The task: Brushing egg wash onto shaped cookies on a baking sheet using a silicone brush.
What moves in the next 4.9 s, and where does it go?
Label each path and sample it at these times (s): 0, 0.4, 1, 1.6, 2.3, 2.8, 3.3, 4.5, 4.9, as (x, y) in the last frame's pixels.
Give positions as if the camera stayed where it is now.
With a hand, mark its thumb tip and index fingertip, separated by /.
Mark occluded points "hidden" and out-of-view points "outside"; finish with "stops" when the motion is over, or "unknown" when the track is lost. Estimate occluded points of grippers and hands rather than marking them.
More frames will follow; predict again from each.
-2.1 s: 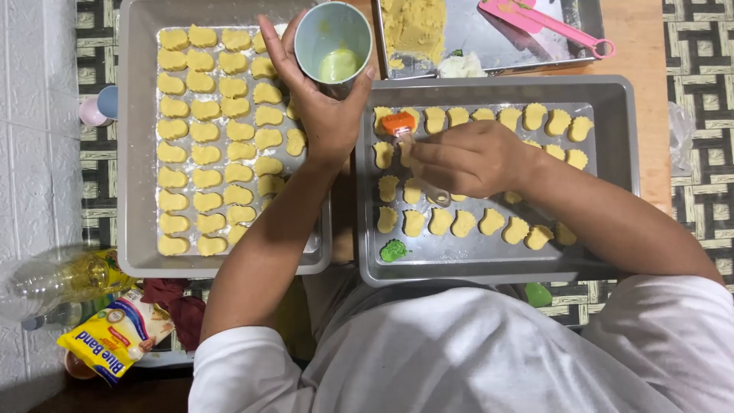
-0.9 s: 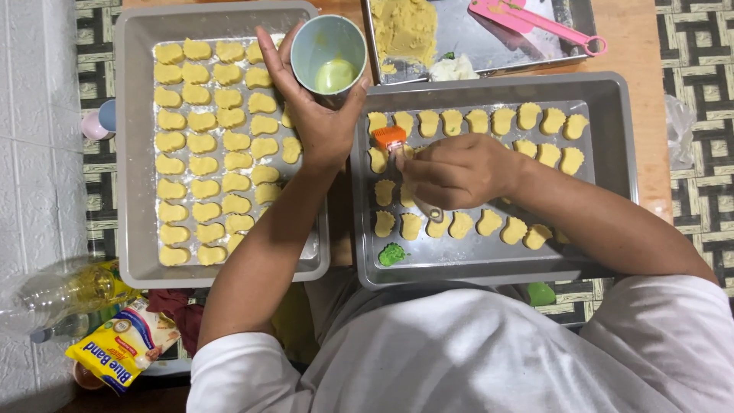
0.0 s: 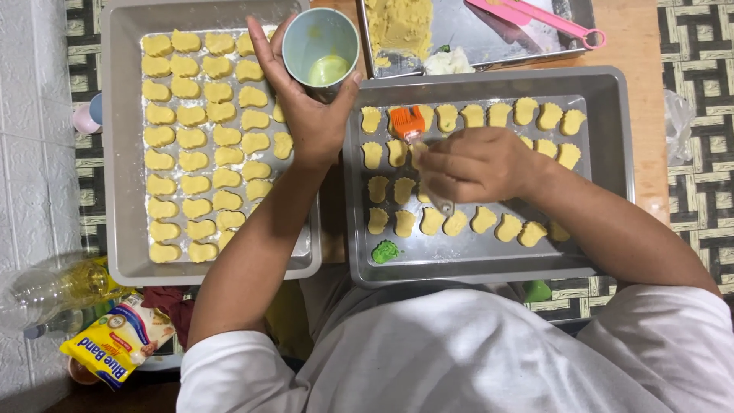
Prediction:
orange silicone brush with clear handle: (417, 147) (419, 143) (423, 160) (443, 140) (482, 74) (487, 69) (473, 74) (498, 77) (482, 87)
right hand: (417, 175)/(431, 179) (415, 167)/(428, 175) (424, 188)/(442, 197) (441, 163)/(451, 168) (511, 37)/(522, 35) (521, 39)/(540, 23) (499, 60)/(515, 41) (527, 70)/(539, 48) (497, 77)/(506, 63)

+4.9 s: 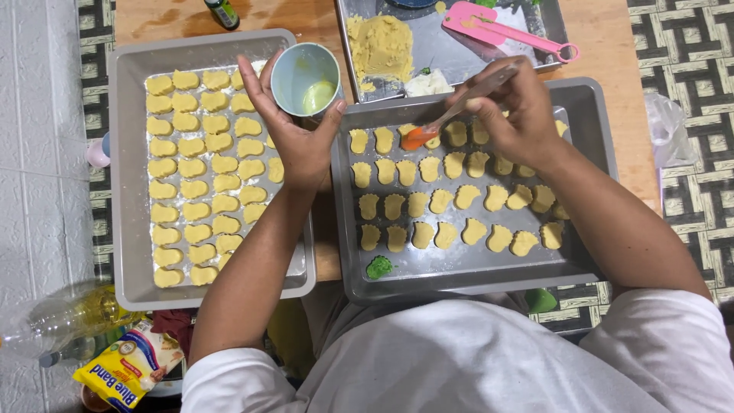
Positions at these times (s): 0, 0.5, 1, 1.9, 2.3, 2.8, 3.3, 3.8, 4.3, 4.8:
light blue cup: (306, 83) (305, 83) (306, 83) (306, 81) (306, 82) (308, 81) (308, 81) (310, 80) (367, 110) (384, 127)
orange silicone brush with clear handle: (456, 108) (469, 98) (467, 104) (490, 81) (478, 85) (482, 83) (484, 84) (483, 90) (511, 116) (419, 143)
left hand: (341, 99)/(240, 62) (341, 98)/(240, 62) (341, 100)/(239, 62) (342, 99)/(240, 61) (341, 99)/(240, 61) (341, 99)/(242, 60) (340, 99)/(244, 60) (344, 98)/(247, 58) (394, 137)/(323, 71) (393, 140)/(362, 94)
right hand: (469, 98)/(477, 85) (490, 88)/(500, 71) (484, 91)/(495, 75) (527, 52)/(522, 51) (510, 53)/(496, 59) (521, 50)/(507, 57) (532, 43)/(515, 54) (527, 44)/(506, 57) (583, 111)/(563, 108) (412, 152)/(420, 141)

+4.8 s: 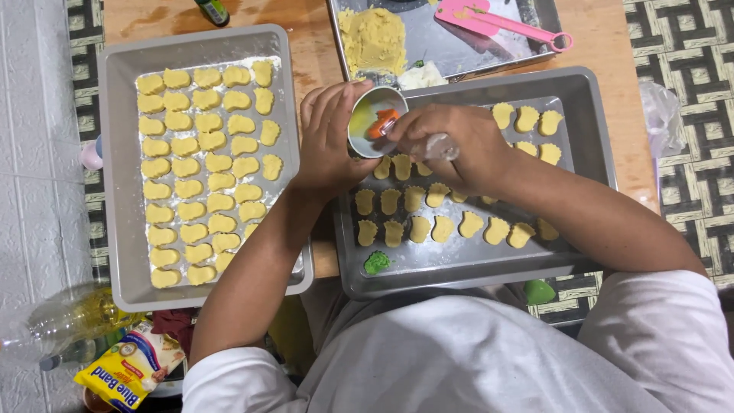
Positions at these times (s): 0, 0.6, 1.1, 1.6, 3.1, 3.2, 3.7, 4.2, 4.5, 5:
light blue cup: (376, 122) (377, 120) (378, 120) (357, 103) stops
orange silicone brush with clear handle: (411, 137) (420, 91) (442, 118) (519, 80) (528, 82) (535, 82) (534, 84) (557, 73) (540, 81) (540, 80)
left hand: (386, 134)/(353, 88) (391, 142)/(350, 88) (391, 141)/(350, 89) (371, 130)/(305, 62) (372, 129)/(300, 63) (373, 130)/(303, 64) (374, 129)/(306, 63) (374, 131)/(306, 62) (376, 130)/(308, 65) (380, 127)/(306, 64)
right hand: (403, 145)/(412, 134) (441, 68)/(439, 64) (467, 100)/(461, 102) (566, 33)/(556, 47) (556, 51)/(544, 52) (568, 55)/(558, 50) (572, 52)/(564, 47) (601, 34)/(590, 32) (575, 37)/(567, 33) (577, 34)/(570, 27)

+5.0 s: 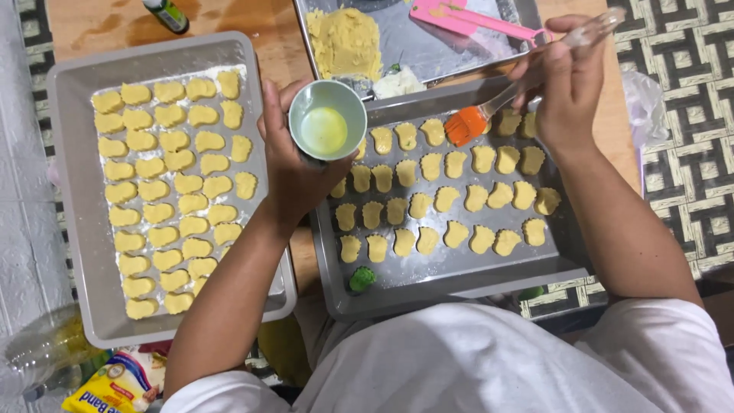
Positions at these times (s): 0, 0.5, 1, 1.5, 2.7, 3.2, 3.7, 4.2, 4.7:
light blue cup: (327, 122) (345, 136) (354, 145) (356, 148) (346, 135) stops
orange silicone brush with clear handle: (522, 86) (538, 86) (383, 162) (374, 171) (570, 60) (574, 57) (589, 54) (592, 54) (596, 53)
left hand: (357, 143)/(268, 86) (369, 156)/(294, 104) (367, 164)/(315, 104) (366, 168)/(311, 102) (362, 164)/(290, 89) stops
right hand: (558, 37)/(552, 30) (602, 77)/(596, 56) (384, 179)/(379, 167) (371, 198)/(370, 189) (646, 25)/(636, 12) (647, 27)/(640, 13) (664, 28)/(666, 7) (667, 28)/(664, 8) (677, 26)/(670, 7)

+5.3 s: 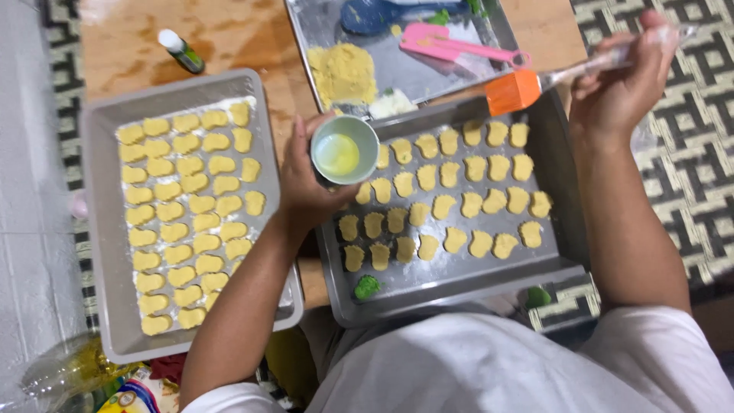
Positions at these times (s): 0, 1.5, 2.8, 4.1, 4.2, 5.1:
light blue cup: (344, 150) (340, 150) (340, 149) (341, 148) (341, 148) (359, 167)
orange silicone brush with clear handle: (576, 71) (529, 100) (514, 101) (545, 91) (554, 86) (361, 186)
left hand: (364, 173)/(321, 113) (363, 170)/(291, 111) (361, 169)/(290, 108) (361, 168)/(292, 110) (361, 168)/(291, 109) (375, 191)/(325, 128)
right hand: (650, 33)/(642, 20) (554, 79)/(544, 70) (560, 46)/(570, 19) (599, 33)/(577, 45) (610, 28)/(594, 31) (363, 213)/(367, 212)

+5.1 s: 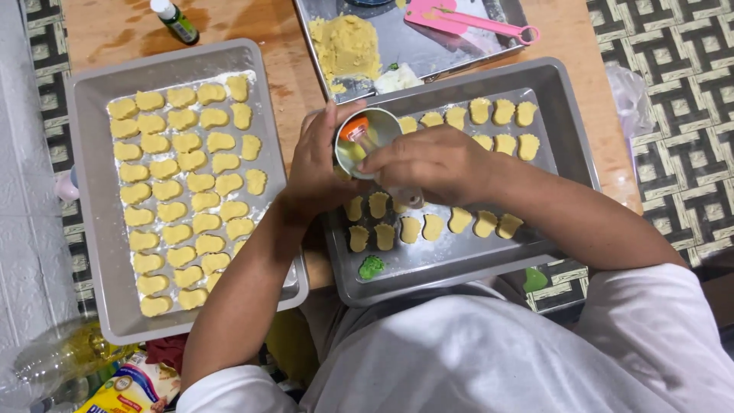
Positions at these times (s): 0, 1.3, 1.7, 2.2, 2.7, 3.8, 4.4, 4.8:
light blue cup: (368, 143) (362, 132) (357, 128) (355, 127) (354, 127) (351, 126) (303, 103) (297, 97)
orange silicone brush with clear handle: (377, 158) (455, 154) (465, 163) (526, 114) (626, 83) (610, 75) (547, 98) (373, 148)
left hand: (383, 169)/(335, 100) (372, 156)/(315, 86) (372, 152)/(310, 87) (367, 154)/(306, 86) (371, 149)/(305, 84) (370, 152)/(300, 84) (333, 120)/(236, 74) (332, 112)/(227, 75)
right hand: (379, 187)/(382, 186) (488, 160)/(485, 145) (495, 179)/(500, 168) (574, 116)/(579, 108) (687, 58)/outside (673, 35)/(680, 32) (606, 66)/(621, 52) (387, 127)/(399, 107)

